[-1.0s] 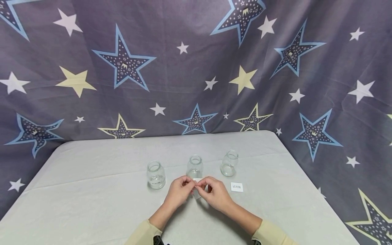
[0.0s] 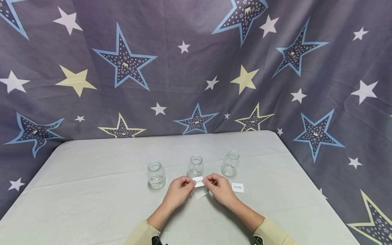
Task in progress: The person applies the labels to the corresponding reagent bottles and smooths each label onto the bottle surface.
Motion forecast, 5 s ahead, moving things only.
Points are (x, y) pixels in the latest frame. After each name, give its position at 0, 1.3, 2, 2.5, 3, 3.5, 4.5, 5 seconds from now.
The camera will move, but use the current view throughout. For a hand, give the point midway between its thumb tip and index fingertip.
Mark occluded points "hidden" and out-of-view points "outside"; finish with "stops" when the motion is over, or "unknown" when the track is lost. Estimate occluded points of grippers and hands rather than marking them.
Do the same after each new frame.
left hand: (190, 183) (188, 181) (188, 179) (187, 177) (187, 177) (186, 169) stops
right hand: (200, 180) (199, 176) (199, 175) (199, 175) (202, 173) (199, 169) (199, 166) (196, 168)

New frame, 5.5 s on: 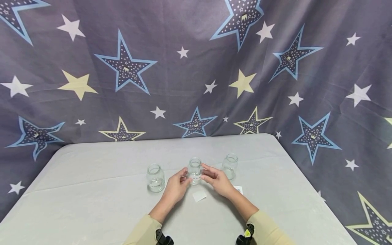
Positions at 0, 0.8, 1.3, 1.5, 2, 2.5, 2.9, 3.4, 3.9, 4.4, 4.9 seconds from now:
left hand: (185, 172) (185, 172) (185, 176) (191, 182) (203, 186) (220, 191) (228, 192) stops
right hand: (198, 170) (198, 170) (201, 174) (205, 174) (216, 177) (229, 183) (233, 184) (232, 188) (232, 187) (233, 184) (232, 182)

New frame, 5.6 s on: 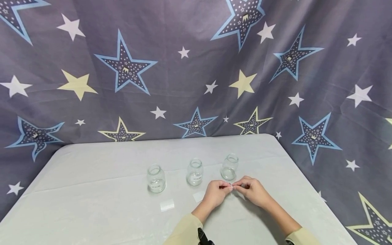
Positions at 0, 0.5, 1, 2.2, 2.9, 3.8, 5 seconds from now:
white printed sticker label: (233, 186) (232, 186) (233, 186) (236, 181) (238, 178) (245, 177) (242, 177)
right hand: (228, 186) (229, 186) (231, 183) (237, 179) (240, 176) (246, 174) (244, 175)

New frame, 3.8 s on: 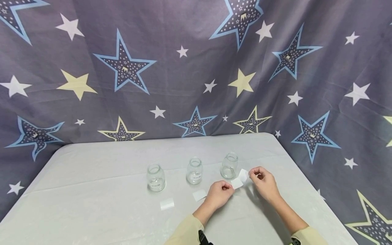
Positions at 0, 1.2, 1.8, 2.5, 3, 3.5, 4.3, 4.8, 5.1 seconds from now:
white printed sticker label: (244, 176) (241, 175) (240, 176) (239, 176) (238, 176) (234, 176) (230, 176) stops
left hand: (228, 190) (221, 191) (220, 189) (219, 186) (221, 182) (225, 180) (224, 175) (222, 176) (221, 176)
right hand: (246, 173) (244, 173) (243, 174) (242, 174) (240, 174) (235, 175) (227, 178) (225, 180) (224, 181)

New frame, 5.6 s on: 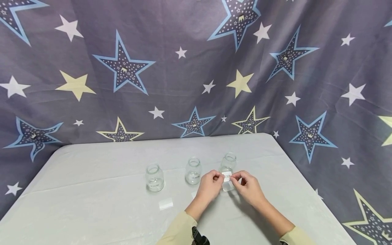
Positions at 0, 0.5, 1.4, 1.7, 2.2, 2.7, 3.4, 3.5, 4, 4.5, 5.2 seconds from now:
left hand: (219, 176) (222, 178) (222, 177) (222, 175) (221, 174) (221, 173) (219, 170) (218, 168) stops
right hand: (227, 178) (231, 177) (233, 174) (232, 172) (232, 172) (231, 172) (232, 168) stops

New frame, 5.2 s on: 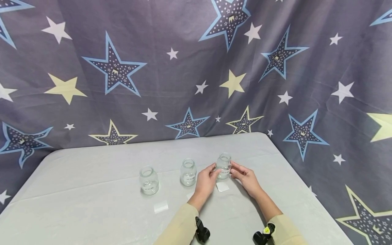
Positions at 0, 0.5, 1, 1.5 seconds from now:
left hand: (214, 166) (214, 170) (213, 171) (211, 177)

